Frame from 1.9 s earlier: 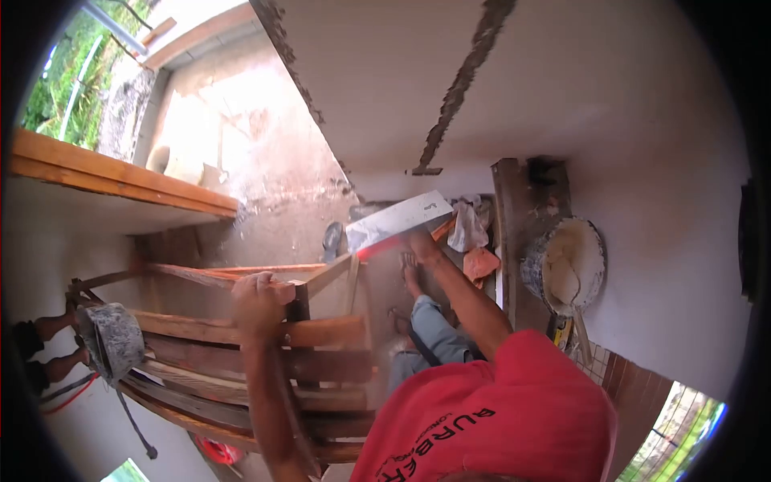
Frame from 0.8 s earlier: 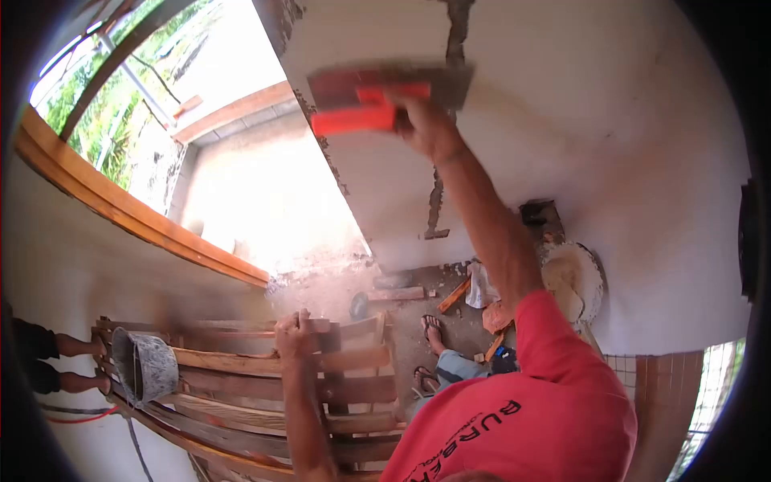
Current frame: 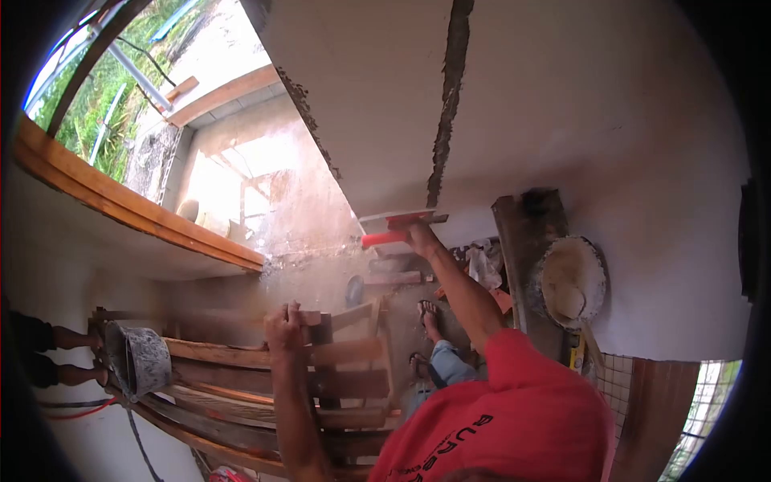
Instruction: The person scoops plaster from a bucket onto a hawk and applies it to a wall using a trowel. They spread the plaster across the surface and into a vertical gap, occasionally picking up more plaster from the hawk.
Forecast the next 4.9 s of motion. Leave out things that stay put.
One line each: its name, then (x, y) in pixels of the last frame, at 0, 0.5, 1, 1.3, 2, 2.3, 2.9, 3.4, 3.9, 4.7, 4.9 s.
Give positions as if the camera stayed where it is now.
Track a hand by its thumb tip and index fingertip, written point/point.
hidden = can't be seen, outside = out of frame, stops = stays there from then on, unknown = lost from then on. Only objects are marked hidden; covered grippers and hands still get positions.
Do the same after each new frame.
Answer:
rectangular steel trowel with red handle: (405, 222) (379, 21) (407, 202) (469, 284) (505, 198) (486, 217) hidden hidden hidden hidden hidden
left hand: (293, 303)/(296, 307) (291, 306)/(294, 310) (290, 313)/(297, 320) (293, 313)/(289, 314) (298, 322)/(296, 319) (291, 321)/(291, 321) (286, 320)/(282, 321) (302, 320)/(288, 311) (303, 327)/(278, 318) unknown
right hand: (396, 222)/(391, 215) (363, 18)/(347, 16) (420, 186)/(409, 182) (464, 299)/(459, 293) (512, 204)/(505, 210) (502, 217)/(496, 220) unknown

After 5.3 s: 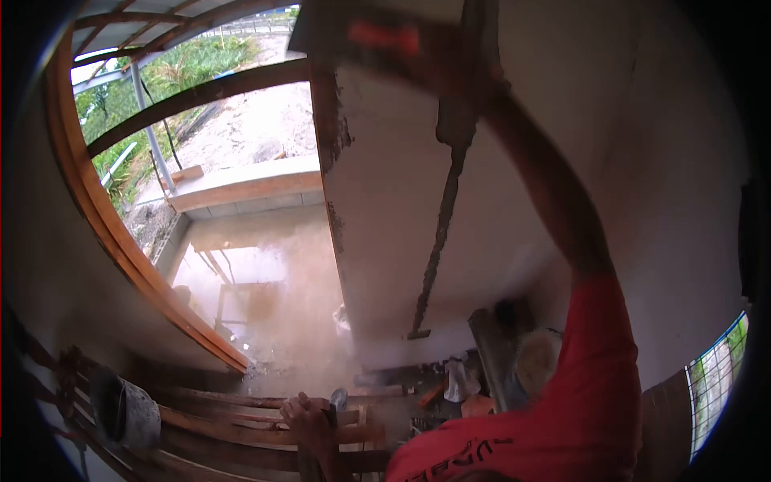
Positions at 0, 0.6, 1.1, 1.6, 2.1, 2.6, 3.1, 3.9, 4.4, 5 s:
rectangular steel trowel with red handle: (383, 40) (397, 277) (471, 325) (453, 343) (440, 351) (441, 338) (462, 323) (490, 329) (483, 327) (516, 337)
small plaster-covered scooping trowel: (558, 394) (558, 394) (558, 394) (558, 394) (558, 394) (558, 394) (550, 397) (563, 379) (543, 383) (571, 376)
left hand: (302, 396)/(303, 404) (301, 398)/(301, 401) (293, 400)/(297, 404) (325, 388)/(323, 391) (390, 391)/(389, 383) (429, 360)/(430, 344) (453, 325)/(449, 325) (488, 337)/(487, 329) (480, 337)/(482, 329) (511, 330)/(515, 336)
right hand: (387, 52)/(406, 41) (397, 284)/(397, 279) (470, 327)/(469, 327) (455, 346)/(448, 346) (437, 354)/(432, 355) (500, 374)/(492, 368) (556, 399)/(560, 407) (565, 389)/(570, 388) (548, 386)/(548, 398) (581, 405)/(578, 416)

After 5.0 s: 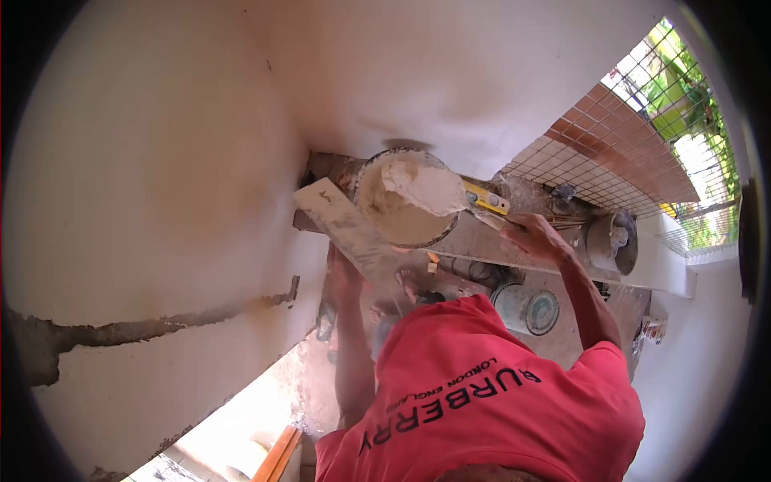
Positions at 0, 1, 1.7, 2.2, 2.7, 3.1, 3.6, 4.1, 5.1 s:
rectangular steel trowel with red handle: (352, 231) (363, 188) (341, 237) (327, 253) (272, 239) hidden hidden hidden hidden
small plaster-covered scooping trowel: (455, 201) (471, 165) hidden hidden (476, 236) hidden hidden hidden hidden
left hand: (340, 238)/(350, 228) (370, 203)/(367, 185) (316, 246)/(315, 230) (306, 291)/(302, 272) (339, 349)/(330, 319) (306, 458)/(295, 450) (326, 451)/(327, 450) (322, 455)/(325, 451) (328, 448)/(325, 447)
right hand: (505, 230)/(512, 235) (536, 216)/(538, 222) (374, 213)/(374, 225) (269, 256)/(265, 271) (271, 251)/(258, 263) (20, 277)/(34, 257) unknown

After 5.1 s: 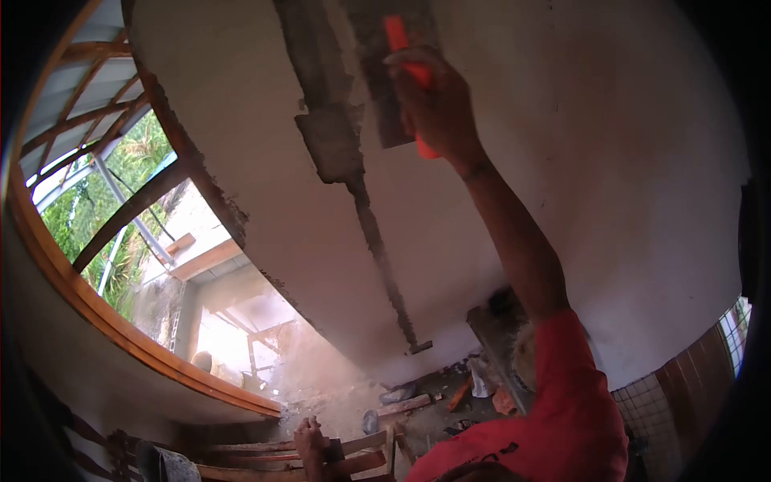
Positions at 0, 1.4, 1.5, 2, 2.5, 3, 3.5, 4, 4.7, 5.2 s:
rectangular steel trowel with red handle: (400, 60) (434, 70) (384, 79) (423, 66) (441, 117) (381, 125) (453, 110) (447, 19) outside outside
right hand: (397, 72)/(392, 66) (418, 91)/(423, 78) (368, 95)/(373, 84) (409, 77)/(415, 68) (448, 135)/(445, 128) (366, 150)/(369, 138) (447, 128)/(448, 119) (445, 21)/(442, 17) outside outside

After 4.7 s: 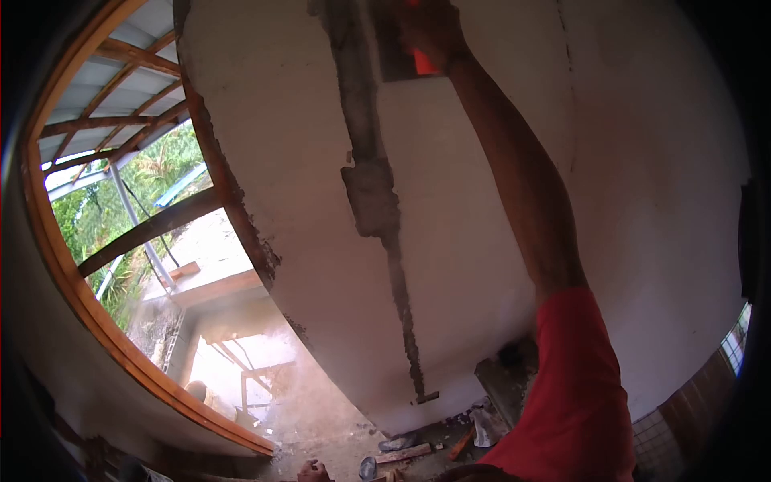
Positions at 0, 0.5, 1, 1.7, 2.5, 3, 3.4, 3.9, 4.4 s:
rectangular steel trowel with red handle: (407, 24) (493, 24) (398, 25) (490, 56) (448, 72) (429, 75) (415, 79) (557, 86) outside
right hand: (384, 2)/(401, 8) (476, 14)/(482, 5) (383, 6)/(384, 4) (484, 64)/(489, 58) (442, 73)/(443, 65) (415, 76)/(419, 68) (397, 85)/(403, 76) (542, 78)/(543, 70) outside

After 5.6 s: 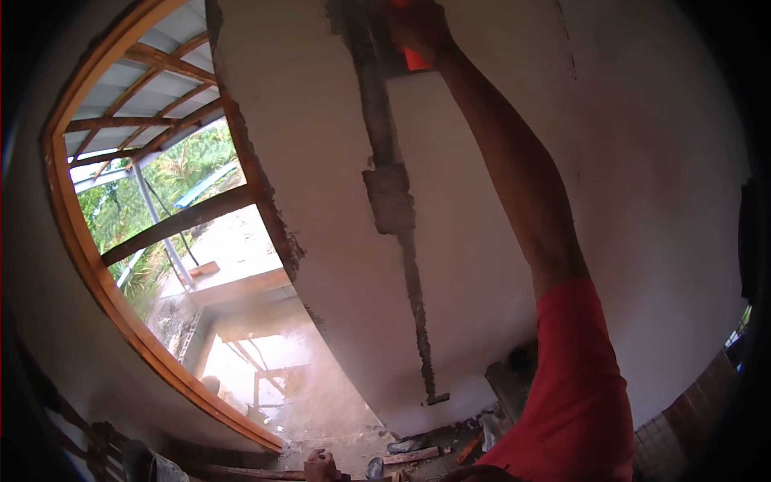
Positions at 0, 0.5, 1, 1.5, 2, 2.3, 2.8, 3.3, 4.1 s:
rectangular steel trowel with red handle: (404, 22) (428, 34) (452, 24) (460, 55) (507, 84) (417, 98) (421, 104) (574, 129) (556, 320)
left hand: (332, 461)/(326, 453) (338, 457)/(328, 450) (335, 456)/(328, 450) (337, 455)/(328, 448) (337, 457)/(327, 453) (328, 452)/(325, 452) (328, 452)/(324, 449) (347, 427)/(342, 424) (487, 89)/(489, 69)
right hand: (380, 5)/(389, 6) (411, 6)/(425, 14) (440, 6)/(448, 17) (448, 50)/(453, 49) (499, 80)/(504, 72) (407, 102)/(411, 98) (414, 100)/(413, 93) (563, 125)/(568, 120) (566, 328)/(563, 325)

